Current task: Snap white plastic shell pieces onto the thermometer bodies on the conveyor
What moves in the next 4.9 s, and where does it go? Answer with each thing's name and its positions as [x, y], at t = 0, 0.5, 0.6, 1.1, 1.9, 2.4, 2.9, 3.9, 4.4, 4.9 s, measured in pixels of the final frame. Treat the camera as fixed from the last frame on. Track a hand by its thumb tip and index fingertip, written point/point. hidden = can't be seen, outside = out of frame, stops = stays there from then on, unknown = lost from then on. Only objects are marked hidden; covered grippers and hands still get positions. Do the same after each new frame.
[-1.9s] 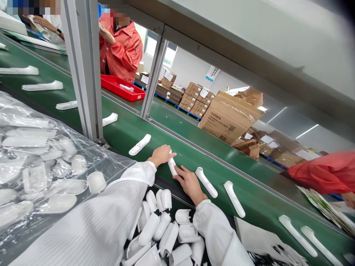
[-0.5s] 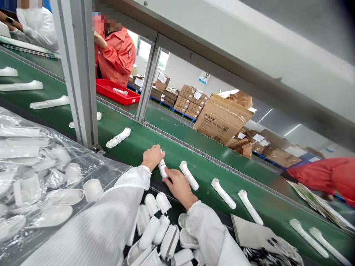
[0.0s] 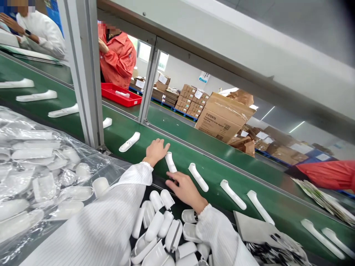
white thermometer body: [171, 163] [177, 165] [178, 165] [188, 162] [268, 199] stops
white thermometer body: [129, 142] [137, 142] [139, 146] [152, 148] [160, 155] [167, 158] [174, 162] [229, 180] stops
white thermometer body: [106, 123] [106, 123] [106, 123] [106, 123] [106, 123] [106, 123] [106, 123] [171, 155] [193, 166] [193, 166]
white plastic shell piece: [172, 168] [179, 171] [180, 171] hidden hidden hidden hidden hidden hidden hidden
white plastic shell piece: hidden hidden hidden hidden [160, 163] [165, 166] [172, 169] hidden hidden hidden
white plastic shell piece: hidden hidden hidden hidden hidden hidden hidden [278, 247] [229, 209] [235, 204]
left hand: [167, 144]/[163, 143] [148, 142]/[145, 137] [148, 143]/[145, 137] [153, 144]/[152, 138] [161, 148]/[160, 142] [167, 151]/[167, 146] [175, 155]/[173, 150] unknown
right hand: [167, 182]/[165, 174] [174, 174]/[174, 163] [174, 175]/[174, 163] [178, 174]/[177, 165] [162, 166]/[158, 158] [166, 172]/[163, 164] [171, 175]/[168, 169] [273, 238]/[265, 235] [235, 207]/[231, 207] [238, 200]/[231, 193]

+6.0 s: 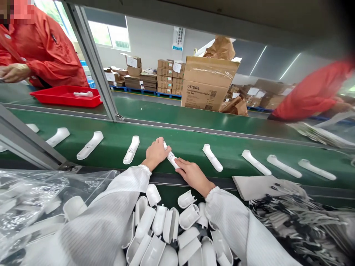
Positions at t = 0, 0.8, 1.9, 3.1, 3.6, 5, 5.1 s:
white thermometer body: [171, 156] [176, 156] [273, 163] stops
white thermometer body: [131, 150] [141, 154] [152, 157] [239, 163] stops
white thermometer body: [90, 146] [90, 146] [90, 146] [140, 157] [148, 158] [207, 155] [207, 155]
white plastic shell piece: [186, 199] [186, 199] [186, 199] [182, 191] [168, 158] hidden hidden
white plastic shell piece: hidden hidden hidden hidden hidden [184, 198] [186, 188]
left hand: [168, 146]/[165, 143] [152, 143]/[150, 139] [159, 145]/[154, 144] [157, 138]/[151, 134] [158, 143]/[155, 143] [156, 135]/[151, 134] [156, 137]/[151, 135]
right hand: [177, 170]/[172, 160] [179, 165]/[177, 152] [168, 168]/[161, 159] [177, 190]/[169, 188] [173, 158]/[164, 155] [182, 193]/[184, 193] [183, 179]/[181, 179]

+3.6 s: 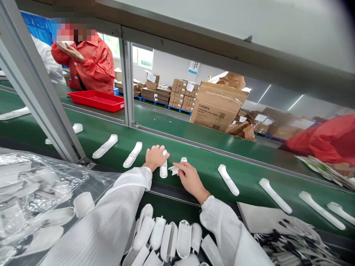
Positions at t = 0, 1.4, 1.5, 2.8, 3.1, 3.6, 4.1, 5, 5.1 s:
white thermometer body: [164, 166] [321, 201] stops
white thermometer body: [133, 154] [133, 154] [133, 154] [183, 166] [198, 170] stops
white thermometer body: [105, 146] [105, 146] [105, 146] [105, 146] [105, 146] [166, 164] [176, 164] [190, 166] [234, 180]
white thermometer body: [76, 129] [76, 129] [76, 129] [76, 129] [76, 129] [76, 129] [76, 129] [144, 158] [149, 160]
white plastic shell piece: hidden [189, 213] [192, 203] [181, 174] hidden hidden hidden hidden hidden
white plastic shell piece: hidden hidden hidden hidden [233, 219] [205, 191] [178, 173] [190, 170] hidden
left hand: [167, 153]/[164, 153] [167, 146]/[163, 143] [167, 148]/[162, 145] [181, 155]/[178, 157] [178, 146]/[174, 141] [169, 154]/[168, 153] [173, 154]/[170, 153] [172, 148]/[166, 141] [163, 145]/[157, 138]
right hand: [181, 171]/[172, 166] [188, 207]/[189, 208] [189, 193]/[187, 192] [180, 180]/[178, 173] [214, 183]/[210, 182] [206, 187]/[199, 183] [179, 179]/[176, 167] [184, 181]/[179, 176] [180, 199]/[175, 197]

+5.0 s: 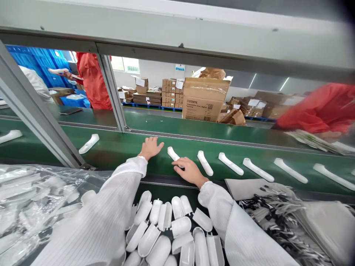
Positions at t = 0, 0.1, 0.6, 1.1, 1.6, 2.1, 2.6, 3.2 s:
white thermometer body: [174, 155] [209, 159] stops
white thermometer body: [141, 157] [143, 158] [161, 158] [169, 160] [177, 160] [179, 157] [184, 157] [184, 157]
white thermometer body: [89, 143] [89, 143] [89, 143] [89, 143] [89, 143] [89, 143] [128, 146] [152, 157]
white plastic shell piece: [177, 208] [177, 208] [173, 170] [170, 167] [180, 167] [184, 163] hidden hidden
white plastic shell piece: [186, 205] [186, 205] [186, 205] [186, 205] [186, 205] [186, 205] [186, 201] [159, 162]
left hand: [163, 145]/[157, 140] [154, 143]/[149, 139] [159, 147]/[155, 148] [165, 150]/[160, 151] [171, 151]/[167, 152] [166, 142]/[160, 146] [135, 142]/[129, 140] [152, 147]/[150, 148]
right hand: [175, 170]/[171, 167] [171, 185]/[167, 184] [176, 170]/[170, 166] [172, 171]/[166, 163] [180, 170]/[177, 162] [188, 169]/[179, 164] [193, 204]/[178, 201] [157, 164]/[157, 159]

